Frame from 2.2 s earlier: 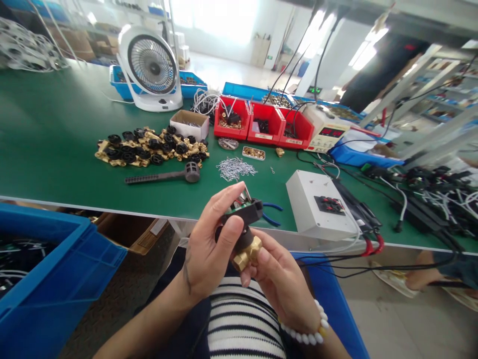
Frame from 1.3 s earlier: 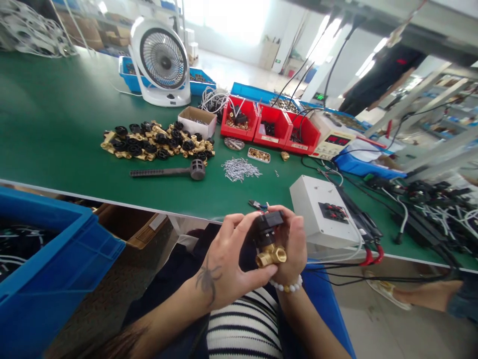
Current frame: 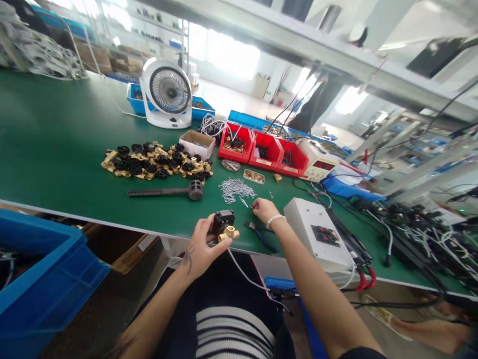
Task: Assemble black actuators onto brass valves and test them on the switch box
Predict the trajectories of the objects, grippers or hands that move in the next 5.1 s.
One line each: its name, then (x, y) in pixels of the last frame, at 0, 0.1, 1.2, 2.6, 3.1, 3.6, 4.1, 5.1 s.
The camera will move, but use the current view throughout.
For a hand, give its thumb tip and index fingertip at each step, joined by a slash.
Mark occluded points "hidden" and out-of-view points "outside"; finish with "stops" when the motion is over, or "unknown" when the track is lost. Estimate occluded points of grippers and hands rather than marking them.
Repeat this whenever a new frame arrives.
black actuator on brass valve: (225, 226) (226, 225) (248, 252) (233, 227) stops
blue-handled pliers: (258, 233) (258, 233) hidden (258, 231) (297, 214) (265, 224) (325, 200) (258, 230)
left hand: (228, 237)/(219, 215) (228, 237)/(219, 215) (251, 273)/(242, 223) (237, 243)/(230, 213) (237, 245)/(232, 213) stops
right hand: (248, 207)/(250, 205) (245, 207)/(248, 205) (269, 239)/(263, 240) (257, 236)/(260, 232) (276, 221)/(277, 215) (268, 227)/(268, 220) (292, 208)/(293, 202) (268, 224)/(267, 219)

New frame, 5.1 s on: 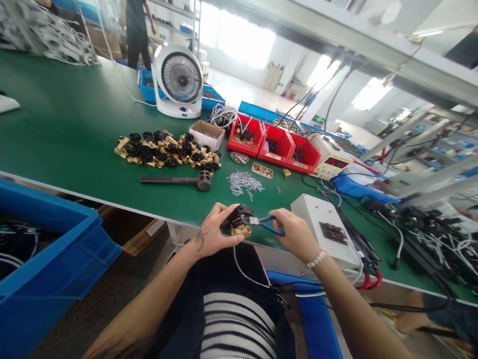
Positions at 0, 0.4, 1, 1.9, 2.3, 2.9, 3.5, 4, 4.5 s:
blue-handled pliers: (265, 223) (274, 216) (276, 217) (282, 212) (307, 212) (266, 227) (294, 223) (267, 224) (329, 214)
right hand: (277, 218)/(275, 213) (280, 214)/(280, 211) (289, 210)/(287, 206) (281, 215)/(279, 211) (289, 213)/(287, 210) (278, 224)/(272, 224) (287, 216)/(283, 214) (279, 221)/(273, 221) (295, 211)/(294, 207)

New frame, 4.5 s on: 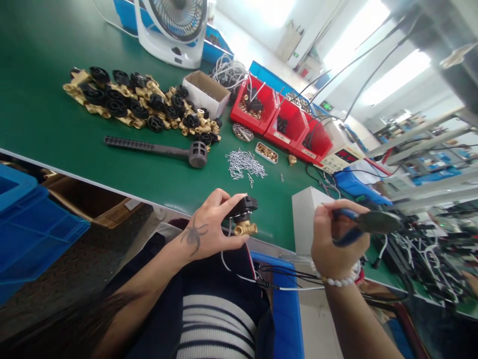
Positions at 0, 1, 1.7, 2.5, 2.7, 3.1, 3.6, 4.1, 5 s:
black actuator on brass valve: (243, 215) (243, 216) (244, 217) (244, 214) (244, 215) (247, 218) (266, 236) (282, 246) (272, 255)
blue-handled pliers: (359, 223) (301, 214) (285, 220) (302, 220) (264, 222) (265, 221) hidden hidden (291, 224)
left hand: (243, 233)/(246, 197) (243, 232)/(246, 196) (244, 233)/(248, 197) (245, 233)/(248, 197) (245, 233)/(248, 197) (246, 233)/(248, 198) (267, 258)/(268, 235) (280, 266)/(286, 252) (268, 226)/(270, 234)
right hand: (310, 211)/(311, 207) (297, 214)/(293, 209) (292, 217)/(285, 213) (293, 216)/(288, 212) (286, 222)/(274, 218) (270, 221)/(266, 217) (281, 234)/(271, 204) (296, 247)/(291, 217) (318, 199)/(320, 200)

